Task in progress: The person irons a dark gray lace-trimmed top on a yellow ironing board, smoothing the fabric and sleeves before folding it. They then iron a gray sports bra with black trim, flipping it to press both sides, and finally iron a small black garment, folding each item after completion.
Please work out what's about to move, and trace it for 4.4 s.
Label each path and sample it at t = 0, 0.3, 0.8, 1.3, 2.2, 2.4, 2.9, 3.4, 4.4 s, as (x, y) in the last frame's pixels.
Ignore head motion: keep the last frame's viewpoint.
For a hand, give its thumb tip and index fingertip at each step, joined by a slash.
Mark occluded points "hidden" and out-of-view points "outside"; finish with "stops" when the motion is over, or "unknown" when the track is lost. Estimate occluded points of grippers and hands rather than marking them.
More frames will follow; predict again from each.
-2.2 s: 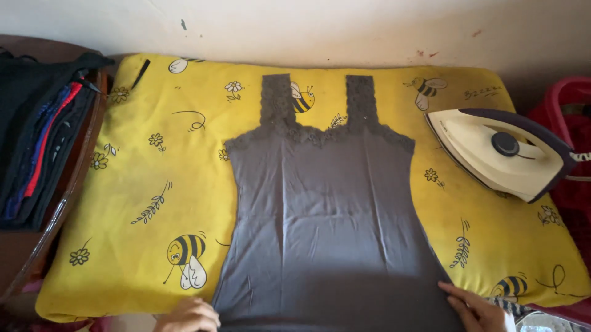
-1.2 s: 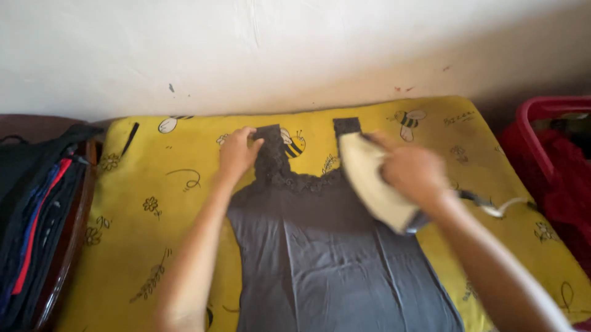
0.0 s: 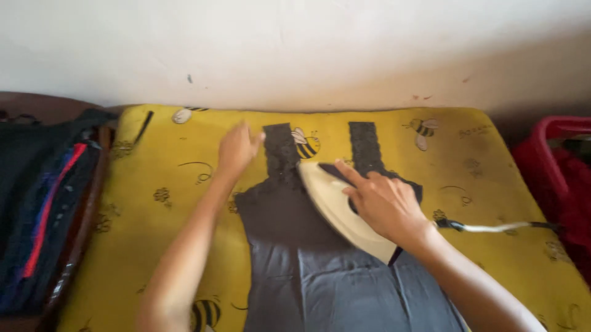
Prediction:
dark gray lace-trimmed top: (334, 254) (334, 254) (334, 254) (334, 254) (334, 254) (334, 256) (347, 250) (339, 260) (337, 256)
cream and purple clothes iron: (358, 210) (307, 183) (305, 205) (365, 277) (447, 297) (449, 320) (456, 252) (370, 208) (320, 259)
left hand: (261, 136)/(249, 137) (254, 196)/(242, 194) (253, 204)/(249, 182) (259, 180)/(253, 162) (417, 185)/(422, 165) (414, 189)/(414, 184) (304, 167)/(292, 157) (250, 191)/(245, 191) (257, 270)/(211, 235)
right hand: (348, 190)/(337, 161) (304, 159)/(295, 140) (311, 183)/(299, 165) (359, 267)/(352, 240) (420, 285)/(429, 275) (416, 327)/(425, 304) (422, 253)/(429, 236) (338, 193)/(348, 174) (292, 248)/(311, 227)

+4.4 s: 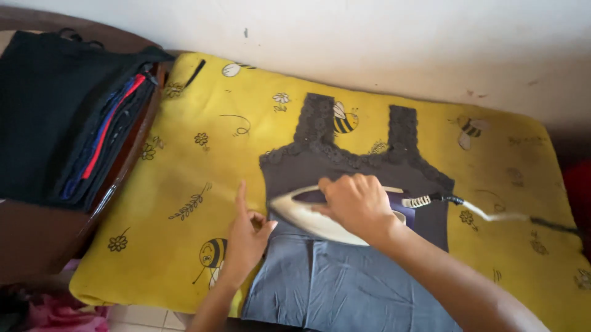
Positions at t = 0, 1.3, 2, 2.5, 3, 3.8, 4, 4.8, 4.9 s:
dark gray lace-trimmed top: (351, 235) (351, 235) (351, 235) (354, 230) (407, 237) (367, 131) (364, 151) (362, 212) (365, 210)
cream and purple clothes iron: (344, 214) (374, 243) outside stops
left hand: (275, 222)/(240, 181) (271, 220)/(256, 224) (367, 165)/(366, 161) (404, 110)/(404, 106) (159, 25)/outside (251, 149)/(256, 136) (208, 165)/(228, 154) (281, 241)/(285, 233) (284, 242)/(281, 241)
right hand: (311, 210)/(334, 195) (348, 248)/(370, 231) (494, 286)/(513, 296) outside outside (440, 217)/(438, 207) (481, 234)/(475, 229) (471, 297)/(466, 284) (486, 295)/(476, 283)

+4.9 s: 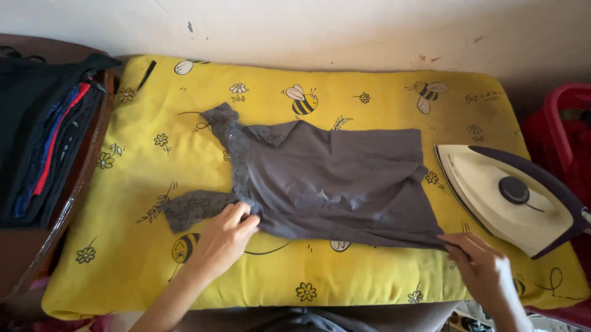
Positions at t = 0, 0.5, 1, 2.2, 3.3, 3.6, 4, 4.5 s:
dark gray lace-trimmed top: (328, 186) (327, 209) (325, 200) (322, 188) stops
cream and purple clothes iron: (511, 197) (511, 197) (511, 197) (418, 139) (388, 124) (388, 103) (482, 127) (489, 137)
left hand: (253, 228)/(250, 227) (272, 199)/(266, 184) (254, 101)/(253, 102) (245, 96)/(238, 95) (245, 100)/(238, 101) (244, 102)/(236, 102) (271, 228)/(259, 209) (236, 272)/(246, 268)
right hand: (452, 250)/(442, 240) (441, 188)/(434, 181) (420, 111)/(425, 109) (392, 143)/(416, 126) (357, 130)/(379, 113) (357, 97)/(379, 85) (455, 142)/(484, 135) (446, 238)/(458, 243)

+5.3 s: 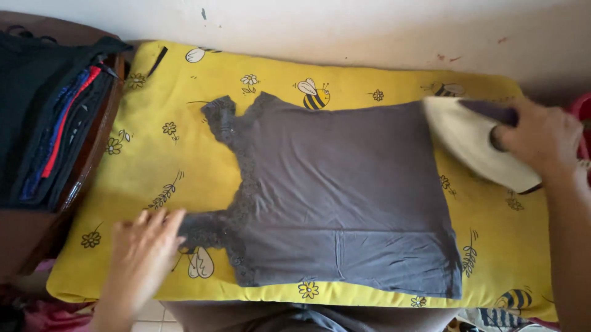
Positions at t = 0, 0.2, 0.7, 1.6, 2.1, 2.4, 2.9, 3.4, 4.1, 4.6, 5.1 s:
dark gray lace-trimmed top: (337, 196) (332, 197) (330, 195) (331, 180) (344, 153) (339, 154) (338, 158) stops
cream and purple clothes iron: (489, 140) (415, 169) (376, 241) (529, 178) (529, 178) (529, 178) (526, 180) (431, 171) (441, 234) (357, 218) (323, 200)
left hand: (178, 239)/(181, 211) (255, 272)/(246, 259) (256, 303)/(255, 294) (268, 81)/(259, 84) (286, 144)/(280, 125) (261, 240)/(269, 232) (226, 217)/(213, 185) (166, 214)/(192, 191) (266, 256)/(269, 240) (245, 256)/(255, 250) (247, 263)/(252, 255)
right hand: (500, 132)/(506, 108) (401, 163)/(428, 136) (356, 247)/(379, 225) (424, 83)/(436, 87) (422, 136)/(437, 138) (446, 248)/(437, 236) (517, 165)/(539, 149) (406, 161)/(438, 145) (415, 229)/(445, 219) (332, 225)/(355, 202) (294, 199)/(322, 181)

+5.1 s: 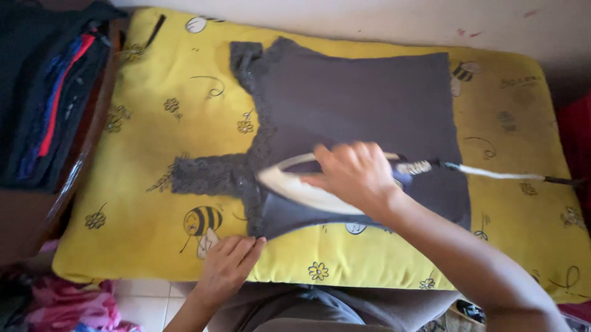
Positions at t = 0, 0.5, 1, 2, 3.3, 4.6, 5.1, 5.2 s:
dark gray lace-trimmed top: (351, 138) (351, 138) (351, 138) (347, 140) (371, 27) (361, 166) (360, 172) (360, 172)
cream and purple clothes iron: (334, 183) (322, 203) (327, 181) (444, 222) (574, 184) stops
left hand: (257, 246)/(262, 238) (254, 245)/(259, 236) (186, 202)/(197, 183) (248, 241)/(255, 233) outside (227, 233)/(259, 211) unknown
right hand: (305, 182)/(334, 163) (300, 220)/(327, 193) (308, 191)/(323, 161) (418, 224)/(457, 217) outside (479, 271)/(463, 254) (492, 239)/(469, 220) (467, 179)/(454, 168)

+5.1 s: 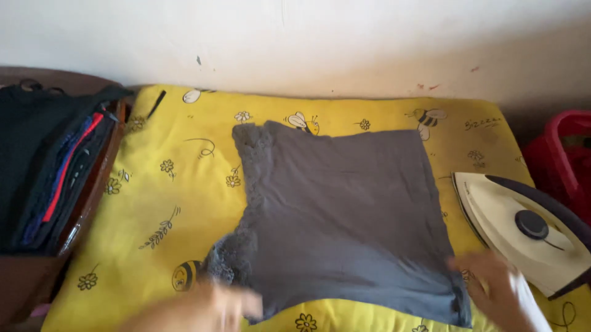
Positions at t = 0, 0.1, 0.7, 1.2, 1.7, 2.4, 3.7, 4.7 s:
cream and purple clothes iron: (526, 231) (526, 231) (526, 231) (526, 231) (526, 231) (456, 188) (258, 192) (383, 180)
right hand: (474, 280)/(449, 262) (439, 221)/(427, 211) (391, 136)/(403, 128) (413, 134)/(424, 136) (420, 132)/(432, 131) (453, 165)/(469, 153) (285, 183)/(301, 164) (384, 172)/(398, 167)

